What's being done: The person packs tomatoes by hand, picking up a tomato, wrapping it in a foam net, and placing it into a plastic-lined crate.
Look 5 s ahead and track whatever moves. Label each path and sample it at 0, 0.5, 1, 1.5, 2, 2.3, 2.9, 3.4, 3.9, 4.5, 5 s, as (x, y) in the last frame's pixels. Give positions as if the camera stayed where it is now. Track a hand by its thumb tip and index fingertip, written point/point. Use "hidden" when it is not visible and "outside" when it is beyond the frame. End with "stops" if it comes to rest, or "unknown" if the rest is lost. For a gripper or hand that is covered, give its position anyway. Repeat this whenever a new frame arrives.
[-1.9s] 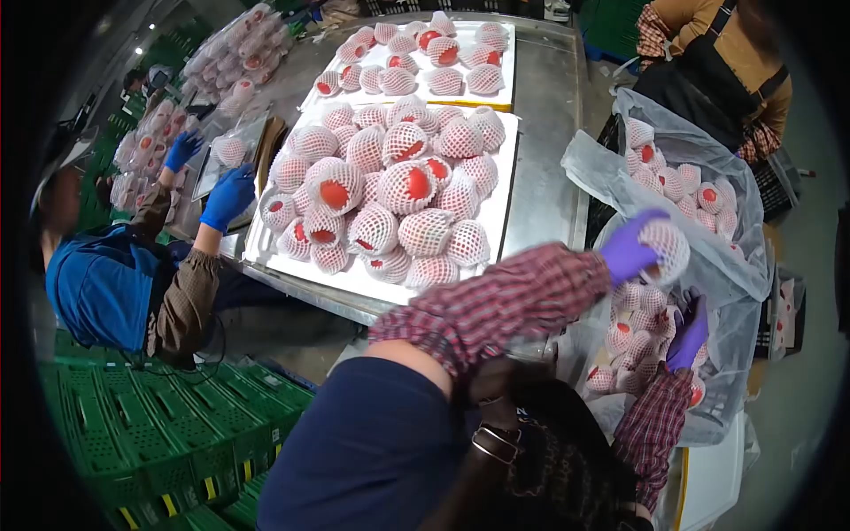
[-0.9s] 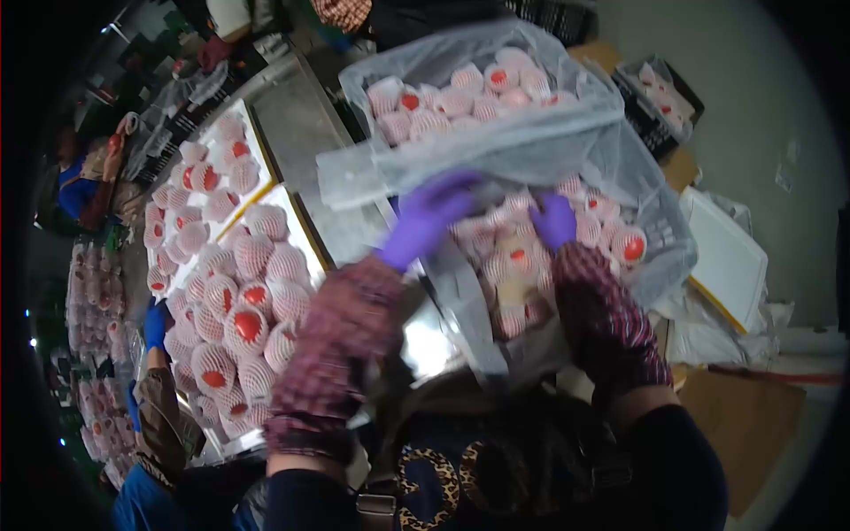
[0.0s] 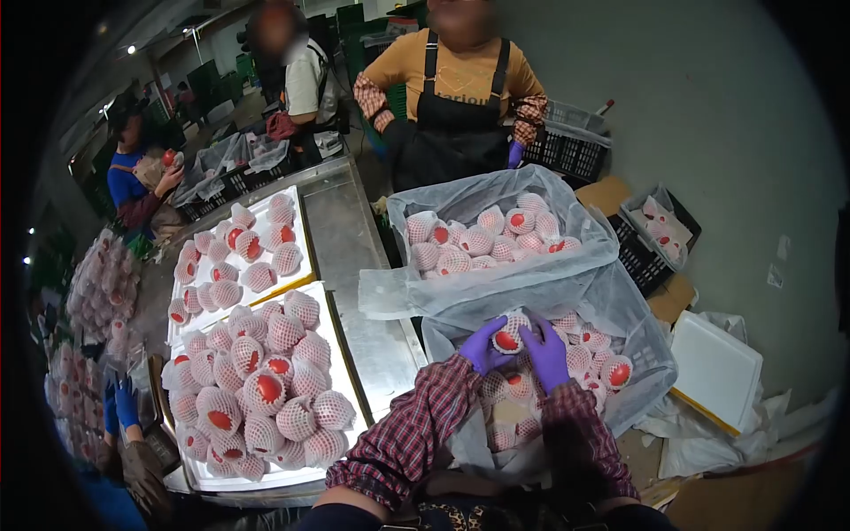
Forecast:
red tomato: (509, 335) (515, 340) (523, 337) (508, 327) (517, 330) (524, 324) (518, 322) (512, 326) (515, 324) (506, 330) (512, 334)
white foam net: (511, 328) (515, 334) (542, 336) (499, 348) (493, 323) (496, 341) (512, 349) (504, 340) (519, 341) (512, 327) (512, 325)
left hand: (502, 314)/(516, 320) (520, 341)/(513, 325) (514, 326)/(528, 326) (494, 311)/(509, 315) (493, 309)/(506, 310) (494, 315)/(504, 315) (500, 307)/(524, 319) (507, 319)/(516, 309) (498, 311)/(517, 310) (511, 324)/(502, 314) (515, 321)/(518, 318)
right hand: (521, 331)/(531, 315) (533, 329)/(531, 327) (545, 321)/(534, 316) (524, 337)/(534, 312) (508, 351)/(527, 311) (519, 333)/(528, 309) (516, 336)/(531, 305) (533, 317)/(527, 306) (504, 355)/(500, 337) (546, 311)/(535, 310) (520, 332)/(522, 319)

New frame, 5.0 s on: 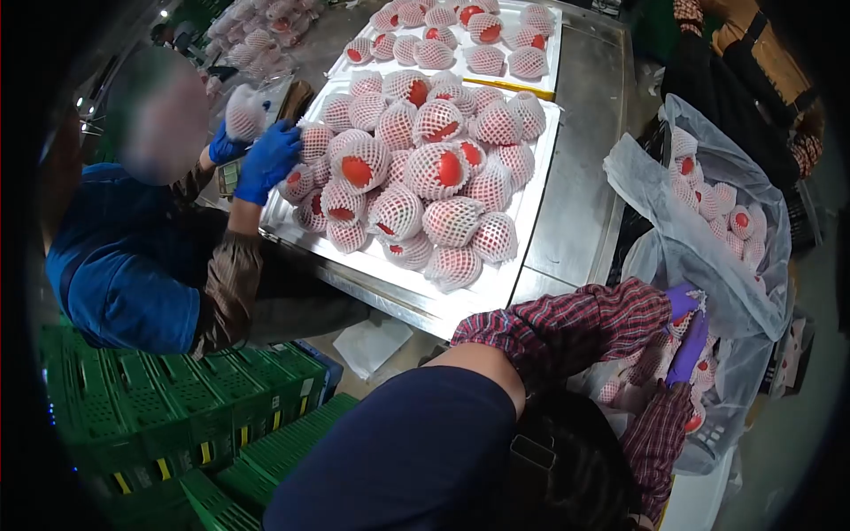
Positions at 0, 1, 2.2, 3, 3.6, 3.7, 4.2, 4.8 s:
red tomato: (685, 312) (456, 111) hidden hidden hidden hidden hidden hidden
white foam net: (692, 305) (459, 107) hidden hidden hidden hidden hidden hidden
red tomato: hidden hidden (699, 334) (699, 313) (717, 325) (713, 326) (712, 324) (721, 334)
white foam net: hidden hidden (694, 335) (699, 336) (694, 297) (705, 302) stops
left hand: (698, 305)/(699, 305) (469, 137)/(445, 78) (725, 315)/(725, 314) (718, 304)/(713, 313) (702, 295)/(698, 301) (703, 332)/(699, 327) (699, 345)/(710, 309) (686, 345)/(702, 311)
right hand: (694, 319)/(700, 308) (617, 341)/(638, 325) (690, 339)/(723, 315) (711, 326)/(713, 315) (734, 334)/(722, 314) (731, 332)/(713, 314) (711, 321)/(725, 309) (723, 328)/(725, 322)

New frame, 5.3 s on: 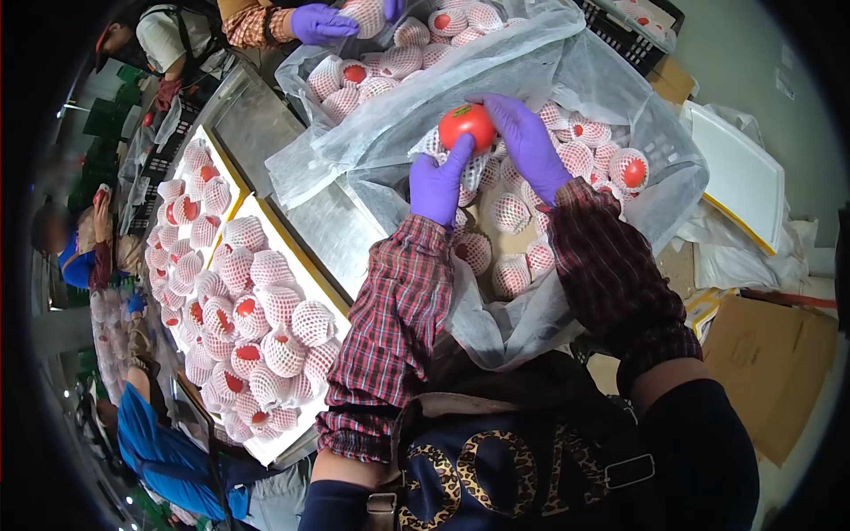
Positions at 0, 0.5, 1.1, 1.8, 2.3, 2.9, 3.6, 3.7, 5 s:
red tomato: (466, 130) (465, 144) (464, 145) (235, 365) hidden hidden hidden hidden hidden
white foam net: (452, 157) (457, 158) (482, 144) (235, 363) hidden hidden hidden hidden hidden
red tomato: hidden hidden hidden hidden (433, 157) (442, 149) (460, 134) (463, 138) (456, 155)
white foam net: hidden hidden hidden hidden (431, 151) (452, 145) (435, 160) (439, 159) (472, 141)
left hand: (467, 139)/(461, 144) (462, 139)/(469, 125) (460, 142)/(447, 128) (261, 356)/(222, 346) (410, 177)/(397, 155) (435, 150)/(421, 132) (413, 149)/(426, 140) (420, 145)/(438, 140) (438, 155)/(432, 136)
right hand: (486, 109)/(479, 104) (490, 110)/(478, 115) (496, 110)/(488, 105) (497, 226)/(482, 206) (416, 176)/(416, 151) (475, 133)/(465, 128) (448, 162)/(451, 115) (451, 150)/(454, 119) (474, 139)/(469, 127)

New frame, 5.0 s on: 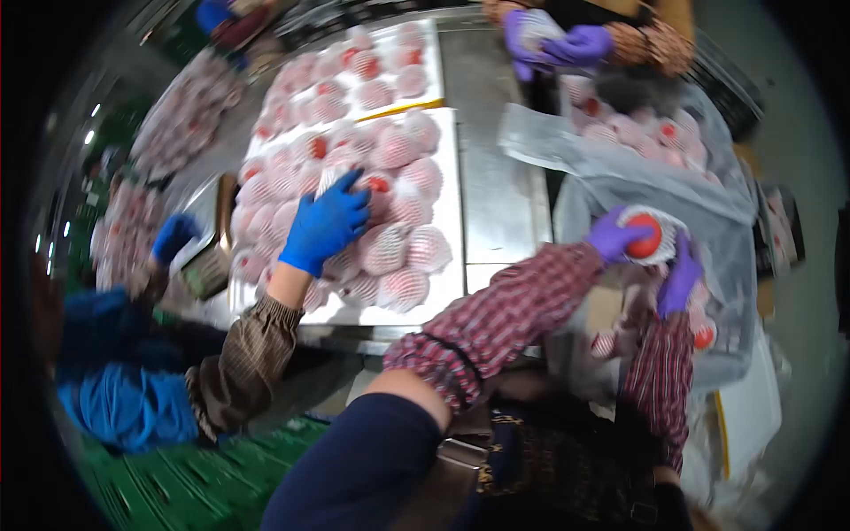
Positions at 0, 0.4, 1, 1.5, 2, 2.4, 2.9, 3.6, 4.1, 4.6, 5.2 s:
red tomato: (641, 235) (567, 189) (353, 212) stops
white foam net: (657, 236) (579, 187) (353, 212) stops
red tomato: hidden hidden hidden hidden (633, 241) (631, 226) (639, 230) (644, 243) (663, 237) (637, 231) (636, 233)
white foam net: hidden hidden hidden hidden (636, 240) (637, 224) (637, 258) (622, 261) (613, 229) (621, 249) (629, 260)
left hand: (646, 228)/(641, 211) (571, 210)/(557, 154) (407, 239)/(397, 198) (651, 267)/(654, 249) (634, 219)/(638, 221) (638, 229)/(628, 202) (629, 205)/(645, 223) (634, 222)/(639, 232) (619, 213)/(621, 211) (633, 216)/(641, 218) (634, 215)/(653, 233)
right hand: (667, 238)/(666, 228) (631, 245)/(635, 235) (570, 329)/(571, 311) (582, 319)/(583, 299) (639, 247)/(649, 221) (659, 235)/(652, 228) (657, 235)/(664, 219) (665, 232)/(651, 225) (685, 231)/(667, 223) (653, 230)/(663, 215) (663, 228)/(649, 217)

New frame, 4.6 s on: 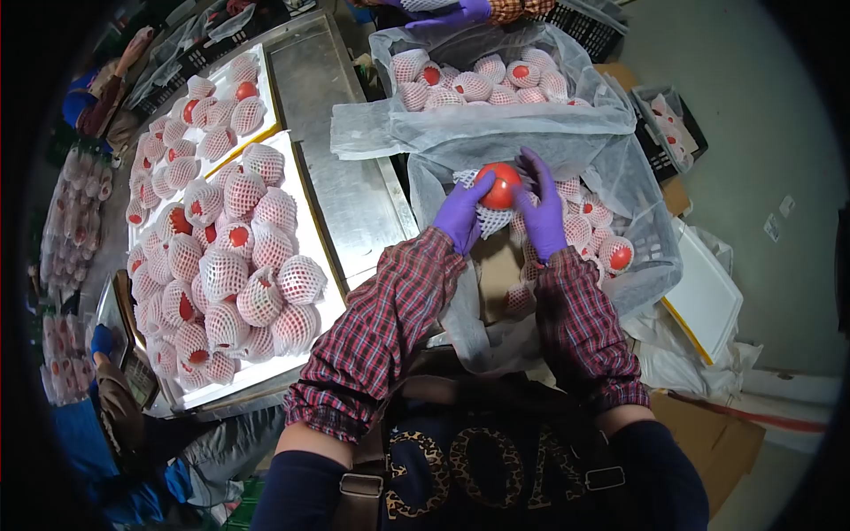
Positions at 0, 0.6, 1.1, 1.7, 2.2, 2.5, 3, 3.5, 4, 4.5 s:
red tomato: (498, 186) (498, 188) (496, 195) (194, 246) (179, 271) hidden hidden hidden hidden hidden
white foam net: (487, 210) (500, 217) (506, 187) (193, 244) (179, 269) hidden hidden hidden hidden hidden
red tomato: hidden hidden hidden hidden hidden (481, 194) (505, 194) (506, 197) (494, 176) (529, 179)
white foam net: hidden hidden hidden hidden hidden (481, 194) (503, 191) (534, 197) (493, 209) (483, 189)
left hand: (487, 172)/(501, 170) (485, 173)/(516, 181) (501, 201)/(485, 176) (213, 264)/(180, 237) (193, 272)/(160, 260) (418, 217)/(405, 186) (512, 192)/(483, 160) (501, 181)/(511, 183) (468, 159)/(500, 161) (472, 170)/(486, 171)
right hand: (514, 179)/(523, 159) (528, 171)/(511, 165) (531, 181)/(531, 172) (510, 259)/(514, 248) (528, 260)/(534, 226) (485, 218)/(490, 157) (529, 184)/(536, 169) (551, 176)/(531, 167) (526, 191)/(537, 156) (538, 178)/(535, 162)

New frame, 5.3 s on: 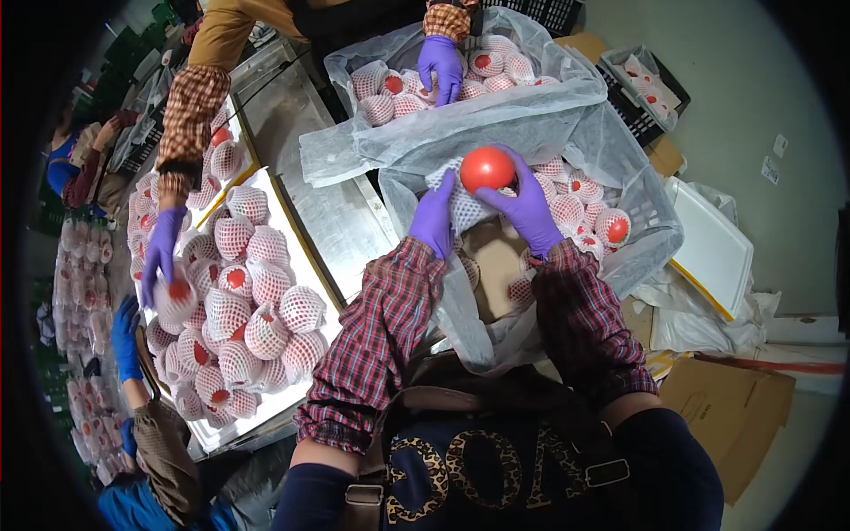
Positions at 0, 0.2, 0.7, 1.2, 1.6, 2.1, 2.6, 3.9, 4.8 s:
red tomato: (487, 171) (487, 171) (467, 182) (482, 184) (251, 220) (200, 301) stops
white foam net: (458, 196) (450, 183) (479, 210) (494, 179) (252, 215) (200, 301) stops
red tomato: hidden hidden hidden hidden hidden hidden (505, 205) (475, 187) (515, 176)
white foam net: hidden hidden hidden hidden hidden hidden (505, 205) (493, 214) (465, 174)
left hand: (447, 170)/(468, 170) (438, 168)/(459, 166) (439, 169)/(469, 165) (479, 194)/(458, 165) (240, 255)/(202, 231) (239, 293)/(215, 273) (490, 203)/(493, 183) (443, 177)/(474, 166) (499, 213)/(484, 171)
right hand: (482, 192)/(495, 150) (487, 184)/(493, 153) (506, 169)/(486, 169) (516, 175)/(513, 167) (506, 195)/(506, 192) (527, 213)/(534, 173) (497, 211)/(509, 179) (474, 216)/(468, 191) (541, 153)/(499, 167)

